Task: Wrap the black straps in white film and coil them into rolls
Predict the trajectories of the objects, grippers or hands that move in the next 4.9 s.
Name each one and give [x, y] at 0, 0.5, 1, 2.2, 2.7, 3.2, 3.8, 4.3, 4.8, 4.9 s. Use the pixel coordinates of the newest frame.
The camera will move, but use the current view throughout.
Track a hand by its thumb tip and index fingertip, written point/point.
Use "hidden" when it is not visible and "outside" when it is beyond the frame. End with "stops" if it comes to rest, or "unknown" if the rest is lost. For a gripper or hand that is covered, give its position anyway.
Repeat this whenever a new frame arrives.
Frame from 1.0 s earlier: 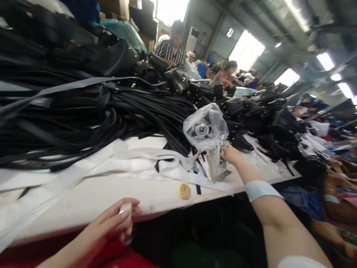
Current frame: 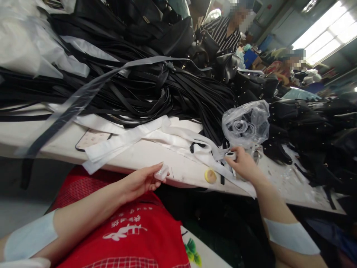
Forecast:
small clear tape roll: [162, 173] [142, 187] [135, 207] [135, 218] [136, 215] [134, 208] [137, 201] [134, 194] [125, 181] [123, 182]
black tape dispenser spindle: [230, 155] [179, 160] [176, 162] [176, 162] [176, 162] [181, 159] [177, 162] [173, 163] [152, 184] [152, 185]
empty white tape core: [229, 155] [177, 158] [175, 161] [175, 161] [175, 161] [178, 157] [172, 165] [169, 164] [147, 185] [147, 185]
left hand: [163, 164]/[168, 173] [144, 178]/[148, 187] [141, 186]/[137, 211] [141, 198]/[139, 215] [141, 204]/[137, 215] [139, 192]/[136, 208] [143, 186]/[141, 202] [140, 181]/[137, 197] [135, 175]/[130, 185] [132, 175]/[127, 185]
right hand: [227, 157]/[232, 150] [176, 166]/[182, 152] [142, 204]/[136, 200] [142, 212]/[135, 210] [157, 195]/[153, 198] [177, 160]/[180, 153] [172, 167]/[174, 159] [169, 167]/[170, 159] [149, 191]/[150, 179] [148, 192]/[150, 180]

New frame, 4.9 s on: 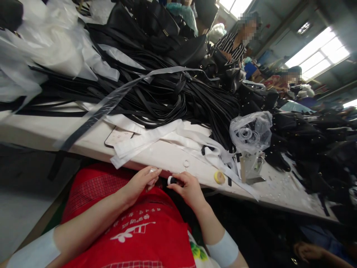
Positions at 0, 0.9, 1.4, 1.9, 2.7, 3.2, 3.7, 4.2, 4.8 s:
small clear tape roll: [153, 175] [134, 175] [139, 189] [151, 194] [161, 186] [161, 184] [167, 162] stops
black tape dispenser spindle: [173, 180] [187, 165] [170, 185] [160, 193] [167, 187] [166, 185] [165, 161] stops
empty white tape core: [170, 180] [182, 168] hidden hidden hidden hidden hidden hidden hidden
left hand: [162, 169]/[155, 179] [145, 178]/[134, 175] [146, 196]/[148, 185] [152, 200]/[157, 183] [165, 194]/[164, 178] [166, 189]/[166, 174] [167, 165]/[168, 157] [162, 166]/[166, 157] [162, 165]/[167, 155]
right hand: [169, 187]/[170, 176] [184, 166]/[185, 163] [168, 190]/[169, 181] [160, 198]/[162, 186] [153, 210]/[168, 178] [161, 201]/[166, 176] [170, 165]/[169, 158] [165, 167]/[170, 157] [165, 165]/[168, 159]

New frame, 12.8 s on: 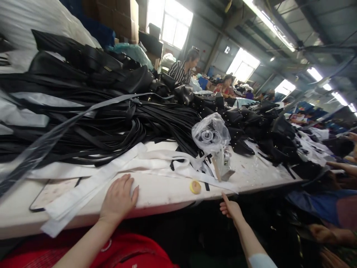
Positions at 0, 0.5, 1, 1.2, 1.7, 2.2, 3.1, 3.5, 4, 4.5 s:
white film sleeve: hidden hidden [166, 157] [166, 157] [166, 155] [158, 152] [165, 151] [144, 162] [116, 227] [129, 242]
left hand: [137, 187]/[134, 179] [131, 222]/[134, 208] [129, 223]/[133, 210] [125, 222]/[128, 209] [119, 227]/[123, 215] [114, 229]/[119, 222] [119, 232]/[124, 227] [130, 200]/[118, 177] unknown
right hand: [222, 193]/[222, 204] [196, 190]/[197, 184] [197, 186]/[198, 180] [201, 176]/[200, 171] [195, 160]/[192, 156] [185, 157]/[190, 159] [190, 155]/[194, 156] [160, 173]/[172, 173] outside [160, 250]/[165, 240]

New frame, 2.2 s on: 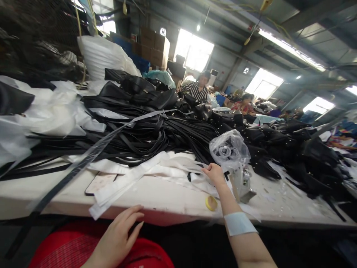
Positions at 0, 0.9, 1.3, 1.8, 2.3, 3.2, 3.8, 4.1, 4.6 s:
white film sleeve: [178, 162] [185, 161] [172, 166] [155, 211] [153, 237] [166, 244] [167, 237] [169, 228] [162, 220]
left hand: [140, 223]/[144, 218] [144, 227]/[147, 224] [158, 198]/[152, 175] unknown
right hand: [203, 169]/[208, 172] [207, 168]/[212, 169] [185, 177]/[194, 180] outside [181, 250]/[184, 243] [193, 257]/[193, 252] [181, 237]/[181, 234] [174, 235]/[173, 230] [169, 220]/[168, 218]

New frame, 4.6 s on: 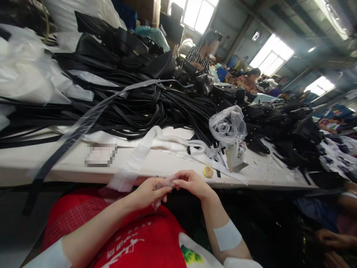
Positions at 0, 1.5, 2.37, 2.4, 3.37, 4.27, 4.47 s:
white film sleeve: [166, 184] [153, 191] [138, 184] [138, 184] [164, 180] hidden hidden
left hand: [174, 188]/[170, 196] [163, 180]/[161, 188] [128, 160]/[132, 170] [126, 159]/[131, 169] [162, 190]/[166, 197] unknown
right hand: [173, 183]/[171, 182] [163, 174]/[168, 178] [151, 188]/[154, 189] [152, 187]/[156, 187] [160, 175]/[162, 176] [188, 129]/[189, 127] [194, 127]/[197, 125]

